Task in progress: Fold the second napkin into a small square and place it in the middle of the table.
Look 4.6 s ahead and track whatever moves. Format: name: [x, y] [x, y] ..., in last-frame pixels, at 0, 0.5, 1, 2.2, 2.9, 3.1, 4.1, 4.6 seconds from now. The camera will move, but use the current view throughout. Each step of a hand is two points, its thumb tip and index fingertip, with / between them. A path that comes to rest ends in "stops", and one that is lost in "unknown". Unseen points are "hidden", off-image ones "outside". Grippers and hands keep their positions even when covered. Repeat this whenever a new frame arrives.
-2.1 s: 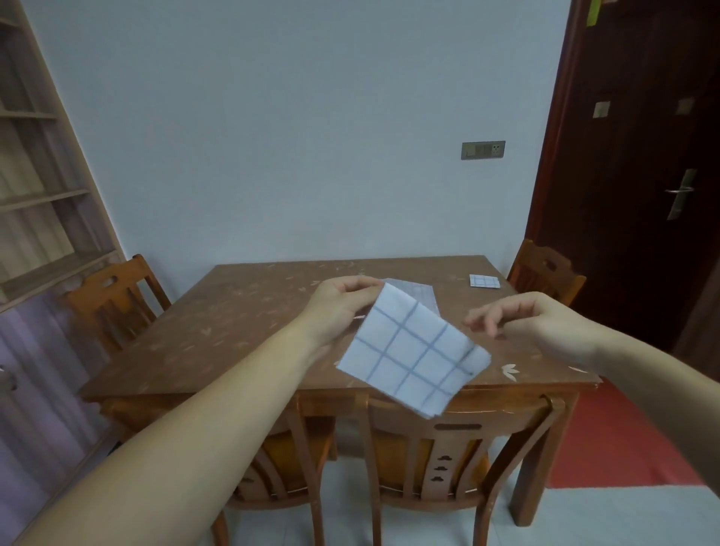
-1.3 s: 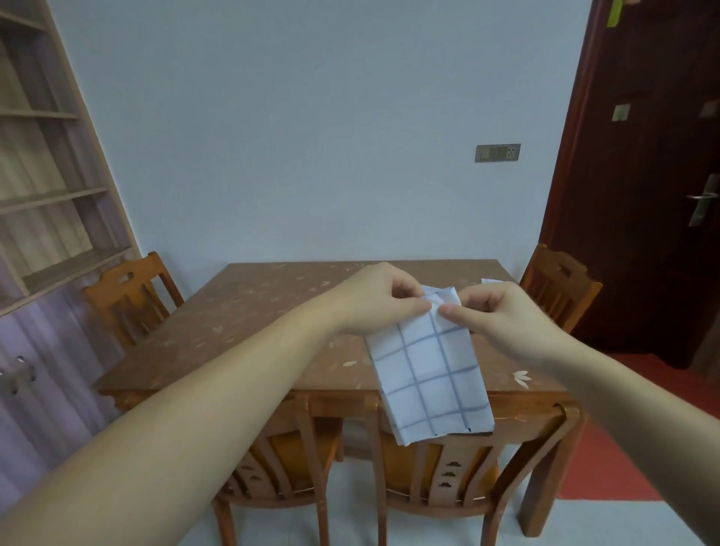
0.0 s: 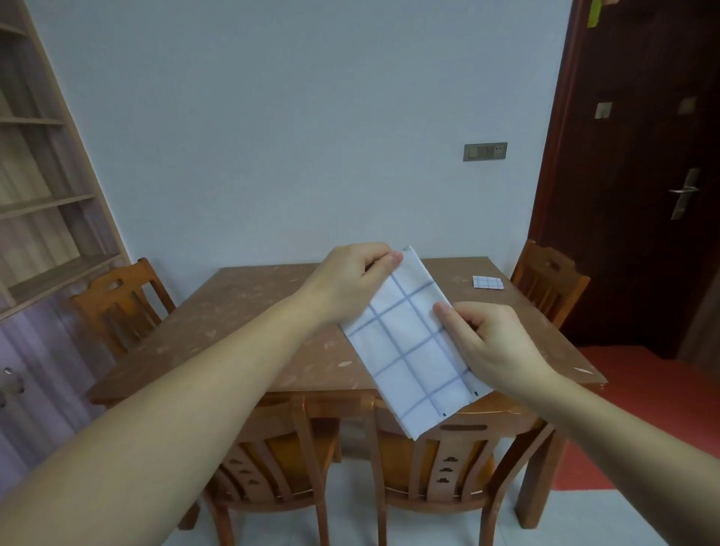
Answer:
white checked napkin: [412, 347] [427, 304] [440, 304] [444, 345] [412, 324] [393, 312] [168, 325] [207, 319]
left hand: [394, 253]/[369, 278] [411, 290]/[423, 306] [429, 295]/[421, 315] [429, 283]/[430, 301] [373, 267]/[384, 281] [351, 264]/[361, 276] [123, 305]/[137, 332] [184, 314]/[173, 339]
right hand: [438, 303]/[468, 346] [466, 270]/[473, 318] [466, 297]/[446, 303] [448, 284]/[454, 313] [431, 279]/[456, 324] [403, 279]/[395, 306] [148, 324]/[146, 332] [209, 307]/[204, 317]

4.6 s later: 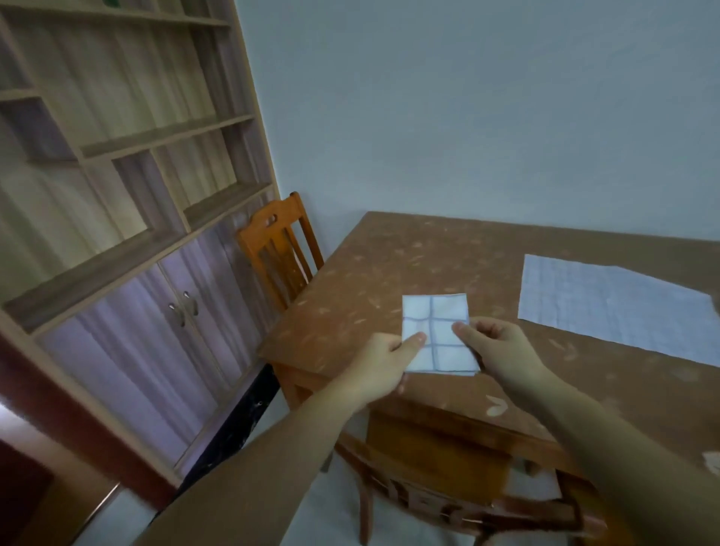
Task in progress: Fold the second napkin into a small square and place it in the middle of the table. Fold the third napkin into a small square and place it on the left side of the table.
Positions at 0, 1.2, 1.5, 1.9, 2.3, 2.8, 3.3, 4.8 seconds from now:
white checked napkin: [439, 332] [438, 372] [437, 363] stops
white checked napkin: [616, 307] [616, 307] [616, 307] [616, 307] [616, 307] [621, 299] [605, 296] [362, 326]
left hand: [423, 330]/[409, 372] [425, 371]/[408, 380] [429, 335]/[418, 342] [503, 289]/[499, 286] [580, 319]/[570, 305] [555, 317]/[541, 300] [541, 316]/[539, 321] [343, 355]/[338, 357]
right hand: [455, 322]/[446, 336] [454, 384]/[450, 401] [475, 363]/[478, 379] [609, 327]/[618, 340] [662, 344]/[665, 359] [632, 336]/[646, 328] [603, 338]/[613, 328] [391, 285]/[368, 270]

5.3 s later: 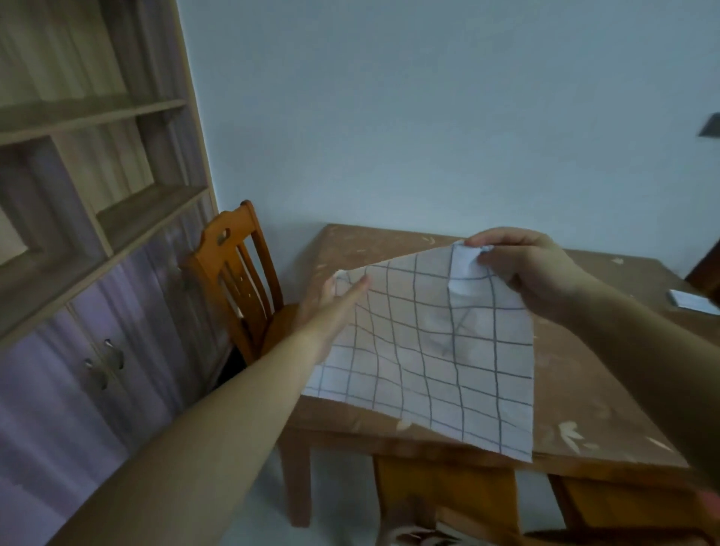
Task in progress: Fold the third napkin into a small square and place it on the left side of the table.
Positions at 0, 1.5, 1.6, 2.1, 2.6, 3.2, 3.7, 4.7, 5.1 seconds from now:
white checked napkin: [428, 347] [456, 359] [454, 349] [460, 358] [476, 368] [448, 368] [458, 349] [465, 287] [463, 287]
left hand: [371, 270]/[340, 269] [453, 226]/[461, 247] [441, 220]/[436, 238] [428, 219]/[416, 234] [446, 222]/[432, 243] [498, 219]/[463, 243] [492, 221]/[479, 203] [433, 157]/[436, 158] [441, 152]/[437, 158]
right hand: [482, 258]/[471, 249] [476, 295]/[484, 292] [483, 290]/[488, 303] [492, 288]/[502, 310] [510, 306]/[515, 322] [474, 274]/[523, 293] [505, 218]/[516, 257] [604, 163]/[592, 200] [610, 174]/[599, 212]

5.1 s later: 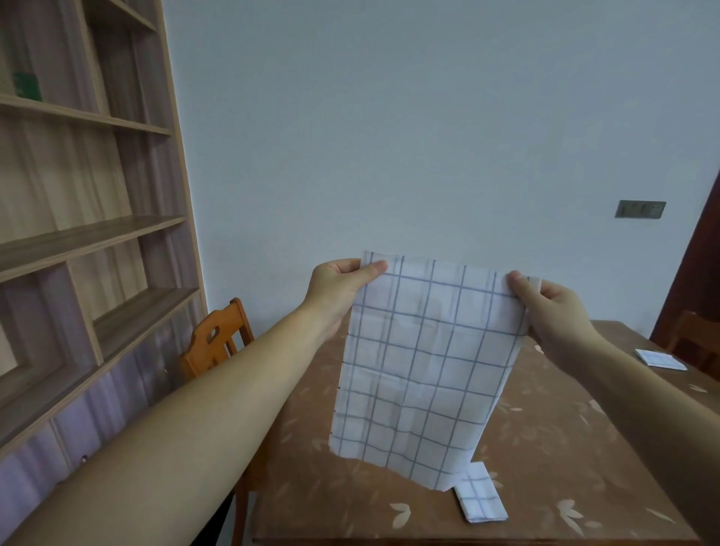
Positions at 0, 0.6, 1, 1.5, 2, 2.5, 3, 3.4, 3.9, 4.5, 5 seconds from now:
white checked napkin: [428, 367] [458, 372] [466, 368] [443, 394] [454, 394] [466, 369] [454, 356] [449, 368] [437, 387] [432, 362] [435, 364]
left hand: [389, 266]/[387, 270] [409, 307]/[410, 305] [418, 322]/[415, 321] [402, 286]/[400, 295] [410, 331]/[377, 300] [398, 333]/[397, 308] [397, 313]/[394, 290] [390, 312]/[385, 314] [445, 305]/[425, 321] [410, 287]/[412, 292] [401, 286]/[406, 282]
right hand: [513, 272]/[511, 301] [533, 252]/[517, 278] [548, 259]/[536, 285] [511, 338]/[501, 345] [515, 333]/[516, 321] [536, 322]/[534, 303] [547, 319]/[535, 317] [543, 316]/[534, 320] [449, 292]/[453, 298] [484, 317]/[483, 314] [500, 303]/[502, 305]

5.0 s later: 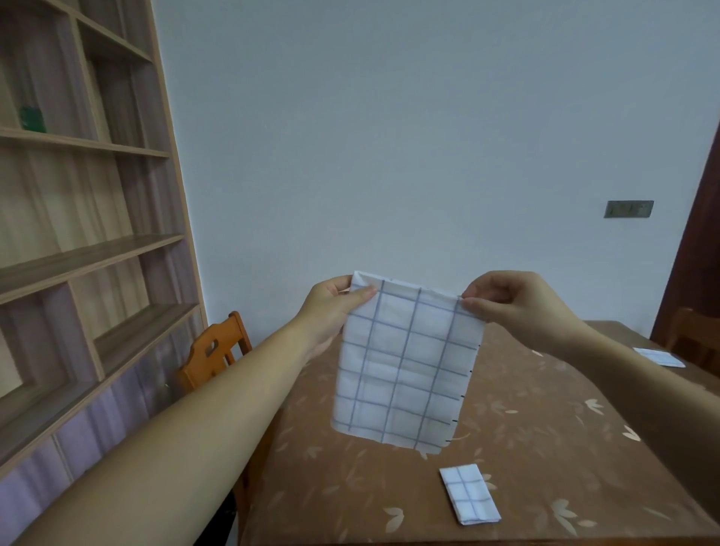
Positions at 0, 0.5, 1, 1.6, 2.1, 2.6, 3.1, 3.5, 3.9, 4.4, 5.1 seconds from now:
white checked napkin: [407, 362] [404, 359] [420, 387] [435, 368] [434, 352] [419, 327] [428, 340] [430, 345] [437, 346] [442, 340] [436, 389]
left hand: [374, 290]/[379, 286] [374, 260]/[378, 275] [396, 262]/[389, 295] [388, 302]/[356, 340] [404, 316]/[398, 330] [376, 310]/[377, 316] [363, 320]/[369, 315] [369, 306]/[379, 301] [374, 315]/[389, 322] [387, 324]/[394, 331] [420, 327]/[422, 332]
right hand: [464, 303]/[466, 304] [466, 301]/[470, 309] [436, 283]/[464, 310] [466, 263]/[493, 291] [465, 251]/[471, 287] [452, 318]/[441, 321] [474, 318]/[451, 317] [481, 321]/[469, 326] [487, 322]/[480, 325] [504, 319]/[483, 320] [445, 317]/[449, 332]

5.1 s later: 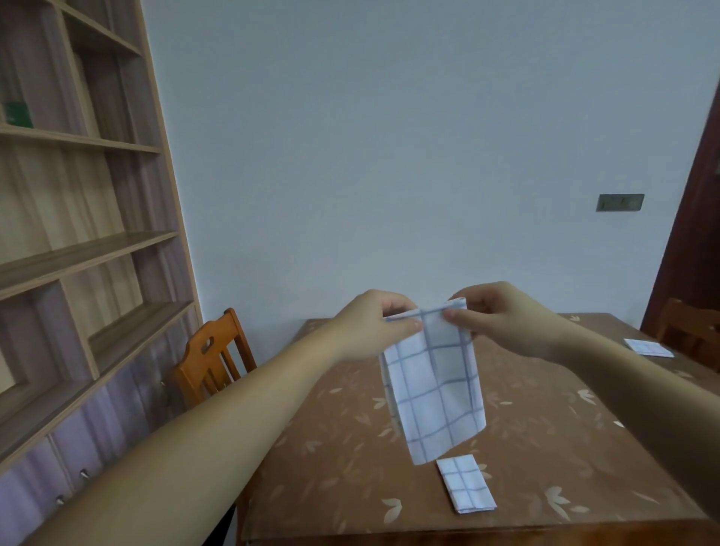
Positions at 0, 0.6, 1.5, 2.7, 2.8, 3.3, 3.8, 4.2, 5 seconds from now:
white checked napkin: [433, 381] [396, 357] [405, 372] [436, 376] [432, 386] [420, 353] [429, 316] [446, 294] [450, 298]
left hand: [417, 320]/[418, 325] [393, 282]/[397, 282] [402, 277]/[416, 285] [409, 286]/[407, 296] [424, 290]/[413, 303] [403, 262]/[399, 279] [352, 245]/[410, 273] [429, 307]/[431, 311] [417, 294]/[425, 282]
right hand: [442, 309]/[446, 325] [439, 312]/[442, 325] [422, 291]/[439, 321] [435, 297]/[459, 328] [426, 303]/[458, 330] [419, 325]/[455, 343] [446, 294]/[445, 313] [465, 278]/[460, 297] [480, 306]/[461, 303]

